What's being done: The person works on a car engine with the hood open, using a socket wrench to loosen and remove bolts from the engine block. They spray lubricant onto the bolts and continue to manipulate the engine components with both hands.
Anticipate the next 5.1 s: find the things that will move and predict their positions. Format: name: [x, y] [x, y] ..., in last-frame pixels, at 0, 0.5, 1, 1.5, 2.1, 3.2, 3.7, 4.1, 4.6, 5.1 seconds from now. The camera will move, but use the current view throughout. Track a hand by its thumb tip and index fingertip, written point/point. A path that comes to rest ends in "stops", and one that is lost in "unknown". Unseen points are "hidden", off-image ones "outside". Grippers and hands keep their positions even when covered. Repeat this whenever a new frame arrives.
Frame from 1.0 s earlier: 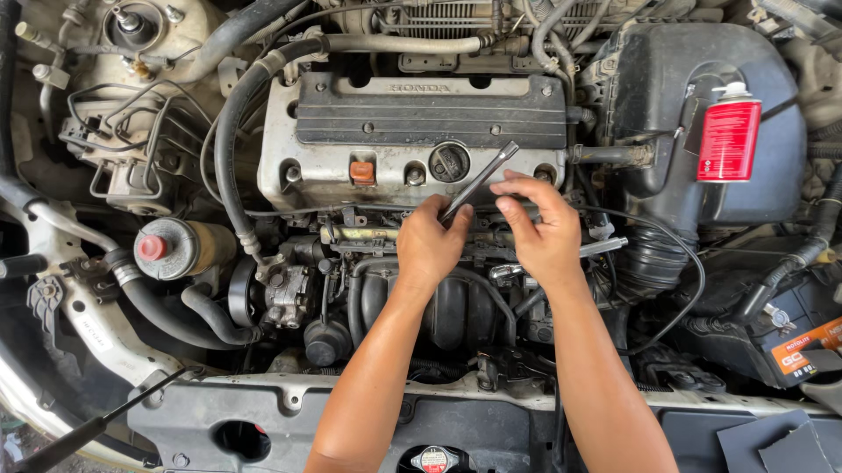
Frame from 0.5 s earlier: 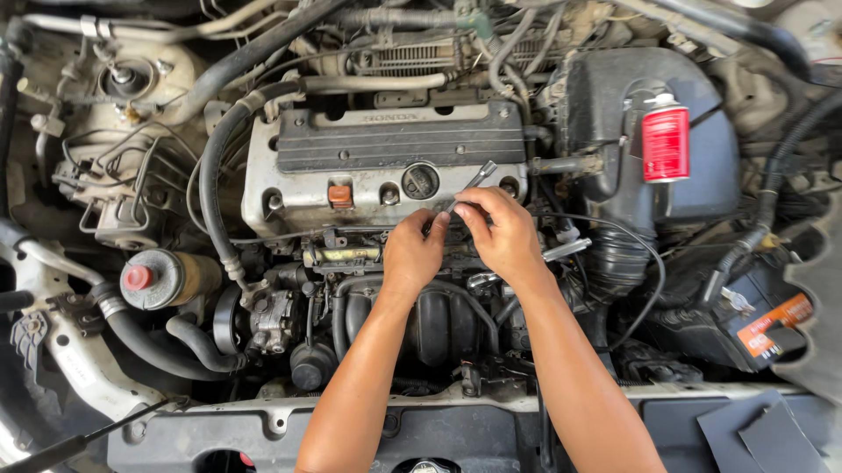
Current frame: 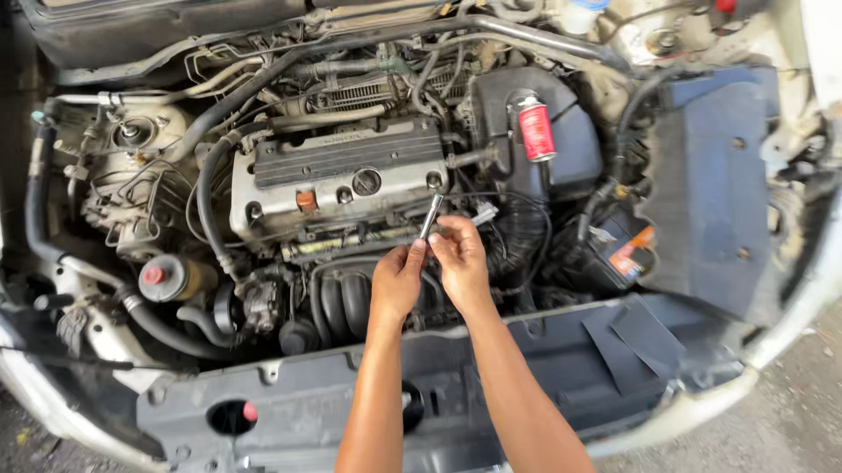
chrome socket with extension bar: [426, 229] [428, 293] [379, 283] [366, 271] [375, 285] [359, 293] [365, 298] [367, 294] [369, 292] [378, 295]
small metal bolt: hidden hidden [400, 287] [408, 284] [410, 287] [398, 298] [399, 306] [403, 305] [409, 298] [419, 307]
left hand: [418, 244]/[424, 261] [430, 315]/[436, 323] [394, 292]/[408, 310] [394, 283]/[399, 284] [402, 294]/[410, 293] [399, 308]/[395, 306] [407, 315]/[397, 303] [409, 313]/[400, 300] [400, 305]/[401, 302] [417, 312]/[414, 307]
right hand: [435, 236]/[438, 223] [440, 285]/[435, 269] [411, 290]/[406, 276] [416, 296]/[412, 277] [424, 294]/[417, 282] [411, 299]/[406, 290] [414, 307]/[408, 295] [414, 303]/[409, 292] [419, 307]/[419, 290] [426, 314]/[429, 295]

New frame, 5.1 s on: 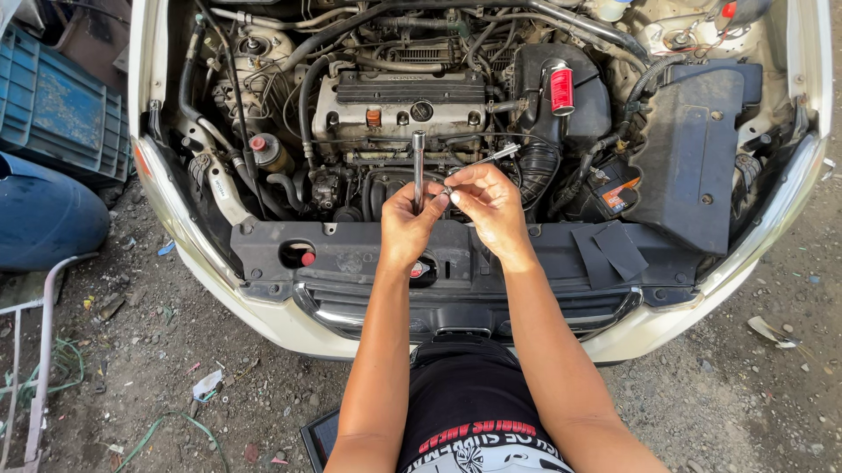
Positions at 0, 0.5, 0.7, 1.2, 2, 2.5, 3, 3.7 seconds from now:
chrome socket with extension bar: [418, 179] [417, 183] [412, 203] [378, 238] [390, 244] stops
small metal bolt: [447, 191] [444, 196] [433, 217] [451, 247] [449, 238] stops
left hand: [445, 196]/[442, 194] [441, 201]/[439, 199] [433, 217]/[430, 222] [398, 235]/[381, 250] [412, 247]/[396, 248] stops
right hand: [452, 194]/[457, 180] [448, 202]/[451, 187] [439, 223]/[432, 214] [441, 246]/[441, 236] [439, 237]/[440, 233] stops

